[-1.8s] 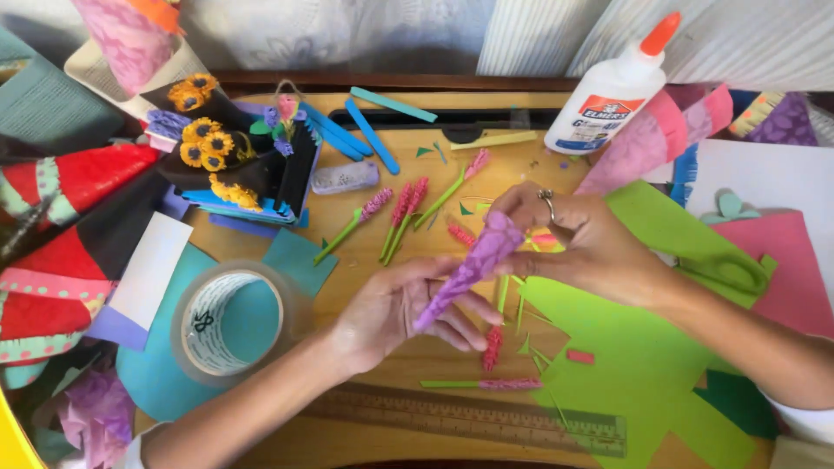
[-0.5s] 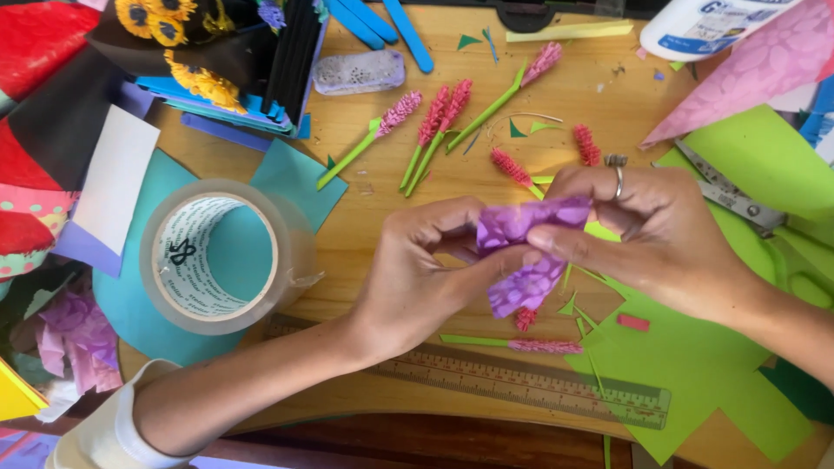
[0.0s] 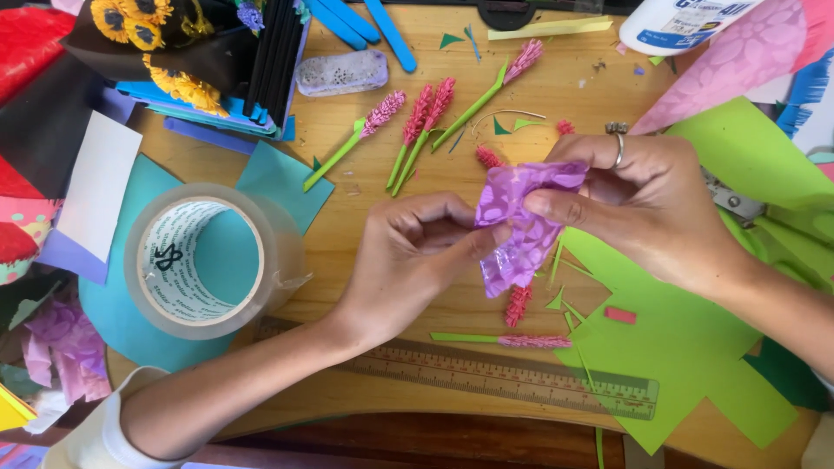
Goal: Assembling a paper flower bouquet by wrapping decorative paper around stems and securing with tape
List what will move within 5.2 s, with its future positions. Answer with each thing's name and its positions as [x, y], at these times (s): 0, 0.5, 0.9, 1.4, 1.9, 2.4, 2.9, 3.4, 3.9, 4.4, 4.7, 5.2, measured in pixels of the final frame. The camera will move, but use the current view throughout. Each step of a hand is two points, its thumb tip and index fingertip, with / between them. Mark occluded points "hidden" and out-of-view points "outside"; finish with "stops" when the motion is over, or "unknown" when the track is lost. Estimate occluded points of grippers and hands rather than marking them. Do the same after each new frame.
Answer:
purple patterned wrapping paper: [524, 224] [443, 134] [477, 163] [499, 182] [504, 182] [505, 177] [498, 181] [485, 183] [459, 161] [439, 143] [453, 152] [476, 170]
pink paper flower with leaf: [520, 300] [520, 300] [534, 223] [512, 199] [515, 195] [507, 193] [506, 185] [491, 183] [460, 154] [440, 139] [453, 148] [473, 164]
slim pink paper flower: [607, 171] [607, 171] [607, 171] [607, 171] [607, 171] [607, 171] [607, 171] [607, 171] [607, 171] [607, 171] [549, 149] [552, 165]
left hand: [508, 241]/[504, 236] [440, 171]/[443, 136] [447, 192]/[464, 165] [489, 222]/[510, 205] [492, 232]/[514, 213] [488, 221]/[507, 221] [511, 246]/[509, 205] [501, 230]/[498, 204] [474, 201]/[469, 179] [461, 186]/[454, 174] [468, 192]/[463, 173] [485, 213]/[480, 175]
right hand: [538, 206]/[526, 197] [603, 293]/[529, 266] [542, 267]/[535, 251] [513, 237]/[510, 215] [507, 239]/[512, 214] [513, 229]/[518, 216] [511, 222]/[520, 209] [553, 193]/[534, 192] [562, 183]/[555, 169] [585, 134]/[590, 138] [559, 166]/[548, 144] [568, 194]/[578, 163]

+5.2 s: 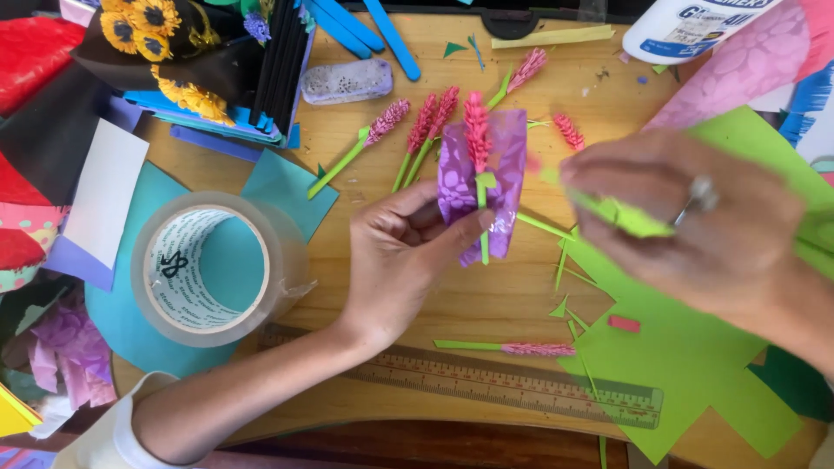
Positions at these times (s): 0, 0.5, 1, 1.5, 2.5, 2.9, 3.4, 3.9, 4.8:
purple patterned wrapping paper: [482, 180] [503, 203] [493, 184] [384, 102] [490, 196] [481, 186] [454, 169] [441, 156] [494, 203]
pink paper flower with leaf: [480, 175] [503, 200] [492, 184] [386, 95] [501, 199] [490, 186] [454, 161] [443, 150] [498, 190]
slim pink paper flower: [560, 180] [520, 216] [518, 219] [521, 268] stops
pink paper flower: [571, 135] [571, 135] [571, 135] [571, 135] [515, 200] [499, 191] [467, 163] [454, 152] [504, 193]
pink paper flower: [534, 223] [534, 223] [534, 223] [534, 223] hidden hidden [544, 182] [525, 332] [513, 351]
left hand: [491, 223]/[486, 185] [508, 248]/[508, 210] [498, 233]/[497, 214] [413, 148]/[406, 142] [504, 245]/[510, 220] [493, 230]/[495, 215] [478, 204]/[474, 198] [464, 188]/[461, 181] [499, 236]/[495, 186]
right hand: [574, 204]/[584, 174] [533, 260]/[518, 251] [550, 273]/[539, 262] [610, 125]/[612, 129] [522, 233]/[522, 215] [525, 232]/[518, 212] [585, 206]/[592, 202] [553, 266]/[537, 251] [572, 394]/[503, 358]

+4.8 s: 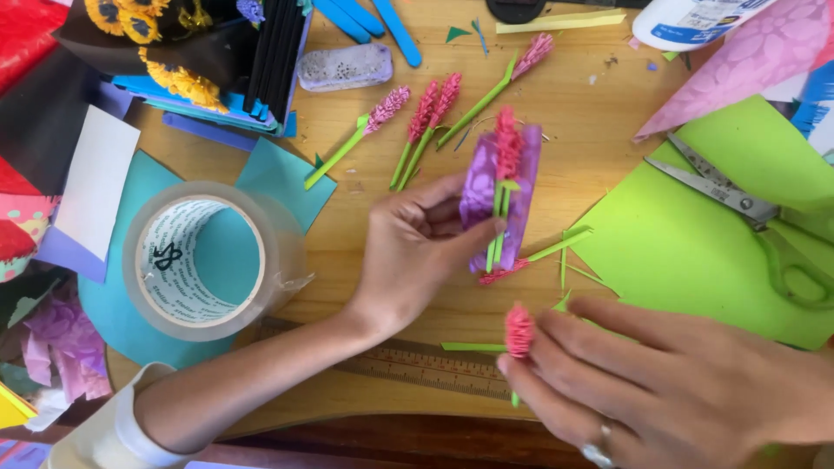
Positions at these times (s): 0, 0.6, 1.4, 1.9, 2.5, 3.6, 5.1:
purple patterned wrapping paper: [500, 195] [529, 211] [540, 199] [529, 212] [483, 167] [465, 169] [473, 183]
pink paper flower with leaf: [504, 182] [540, 198] [545, 193] [533, 205] [483, 174] [464, 169] [477, 183]
pink paper flower: [511, 185] [546, 195] [556, 193] [543, 207] [497, 178] [478, 174] [491, 186]
pink paper flower: [519, 349] [511, 237] [515, 219] [511, 218] [470, 187] [455, 183] [466, 193]
left hand: [505, 230]/[502, 178] [522, 258]/[534, 218] [526, 262]/[544, 222] [528, 260]/[532, 213] [502, 227]/[505, 195] [490, 212]/[488, 189] [500, 226]/[504, 210]
right hand: [579, 394]/[507, 356] [543, 285]/[502, 249] [577, 280]/[515, 223] [520, 244]/[564, 231] [500, 240]/[521, 215] [513, 228]/[515, 203] [506, 238]/[496, 215]

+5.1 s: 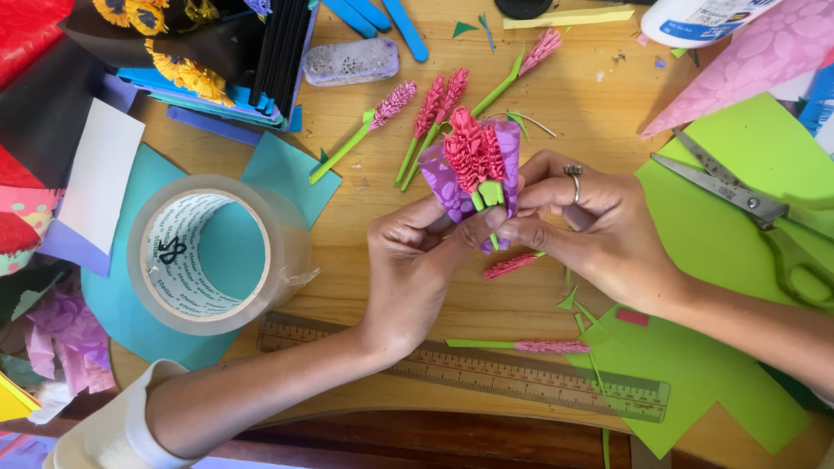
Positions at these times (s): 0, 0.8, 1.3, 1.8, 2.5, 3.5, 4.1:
purple patterned wrapping paper: [474, 176] [542, 145] [548, 155] [550, 155] [540, 158] [505, 175] [518, 168]
pink paper flower with leaf: [478, 176] [544, 143] [543, 147] [546, 151] [536, 152] [506, 168] [521, 164]
pink paper flower: [493, 179] [556, 148] [555, 152] [555, 157] [545, 157] [519, 172] [533, 168]
pink paper flower: [468, 185] [529, 153] [532, 157] [534, 160] [526, 161] [494, 178] [505, 174]
left hand: [502, 219]/[505, 203] [496, 217]/[501, 190] [510, 233]/[508, 199] [515, 243]/[501, 214] [513, 234]/[496, 205] [472, 196]/[496, 207] [504, 218]/[511, 167]
right hand: [507, 232]/[497, 208] [544, 215]/[538, 193] [531, 222]/[525, 205] [529, 231]/[520, 218] [514, 252]/[499, 226] [517, 241]/[504, 219] [530, 243]/[514, 227]

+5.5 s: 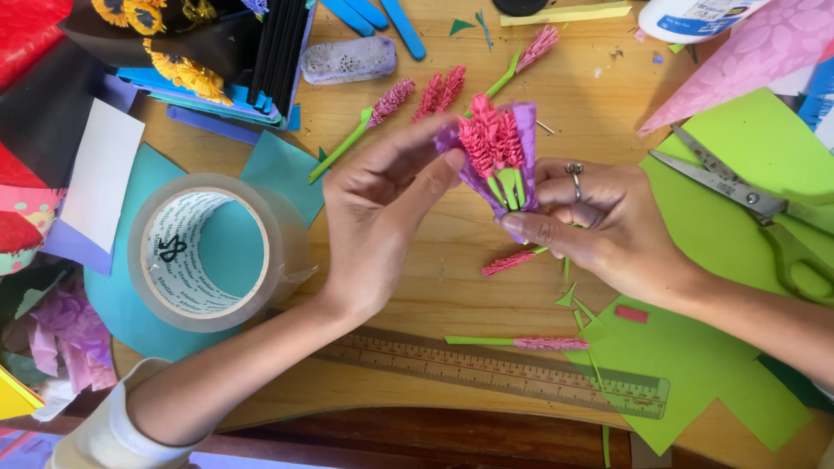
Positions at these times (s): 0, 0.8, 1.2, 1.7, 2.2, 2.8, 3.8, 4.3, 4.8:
purple patterned wrapping paper: [498, 167] [488, 167] [505, 165] [490, 182] [513, 193] [524, 206] [550, 268] [558, 271] [462, 157]
pink paper flower with leaf: [498, 159] [492, 163] [505, 161] [491, 184] [512, 186] [522, 200] [552, 258] [555, 261] [463, 155]
pink paper flower: [512, 163] [505, 165] [518, 165] [504, 187] [523, 190] [532, 204] [562, 262] [567, 264] [476, 157]
pink paper flower: [486, 172] [481, 174] [490, 173] [478, 193] [496, 197] [504, 210] [536, 264] [541, 265] [449, 165]
left hand: [462, 161]/[459, 119] [469, 185]/[476, 214] [516, 219]/[529, 207] [530, 241]/[537, 216] [521, 241]/[533, 213] [532, 265]/[548, 238] [545, 316]/[560, 306] [546, 317]/[560, 302] [502, 213]/[504, 196]
right hand: [513, 231]/[500, 205] [511, 234]/[499, 204] [522, 234]/[507, 218] [511, 238]/[504, 240] [540, 207]/[530, 183] [575, 186]/[549, 198] [535, 237]/[529, 231] [587, 147]/[547, 165] [511, 238]/[493, 213]

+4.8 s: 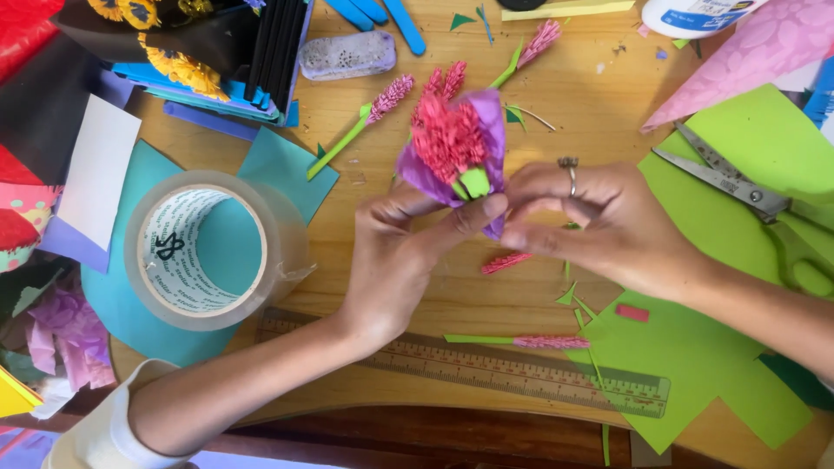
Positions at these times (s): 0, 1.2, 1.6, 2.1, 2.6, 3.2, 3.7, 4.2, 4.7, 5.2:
purple patterned wrapping paper: [459, 159] [661, 26] [643, 32] [520, 121] [499, 159] [494, 148] [498, 144] [494, 161] [474, 152] [535, 144]
pink paper flower with leaf: [460, 156] [677, 13] [651, 18] [520, 116] [496, 159] [493, 150] [500, 140] [496, 158] [474, 139] [539, 140]
pink paper flower: [473, 159] hidden hidden [532, 120] [509, 161] [505, 153] [513, 144] [508, 161] [486, 143] [552, 141]
pink paper flower: [446, 167] hidden hidden [504, 129] [482, 169] [479, 158] [487, 155] [480, 173] [461, 154] [521, 142]
left hand: [500, 215]/[502, 198] [475, 188]/[491, 180] [473, 182]/[485, 172] [496, 207]/[498, 162] [501, 218]/[491, 205] [474, 190]/[476, 208] [478, 193]/[490, 185] [511, 224]/[517, 197] [488, 208]/[493, 185] [513, 235]/[492, 171]
right hand: [509, 239]/[491, 214] [641, 44]/[638, 58] [613, 67]/[615, 73] [533, 208]/[527, 190] [507, 241]/[496, 215] [508, 228]/[502, 198] [521, 223]/[514, 198] [509, 236]/[499, 210] [513, 227]/[482, 223] [558, 174]/[552, 163]

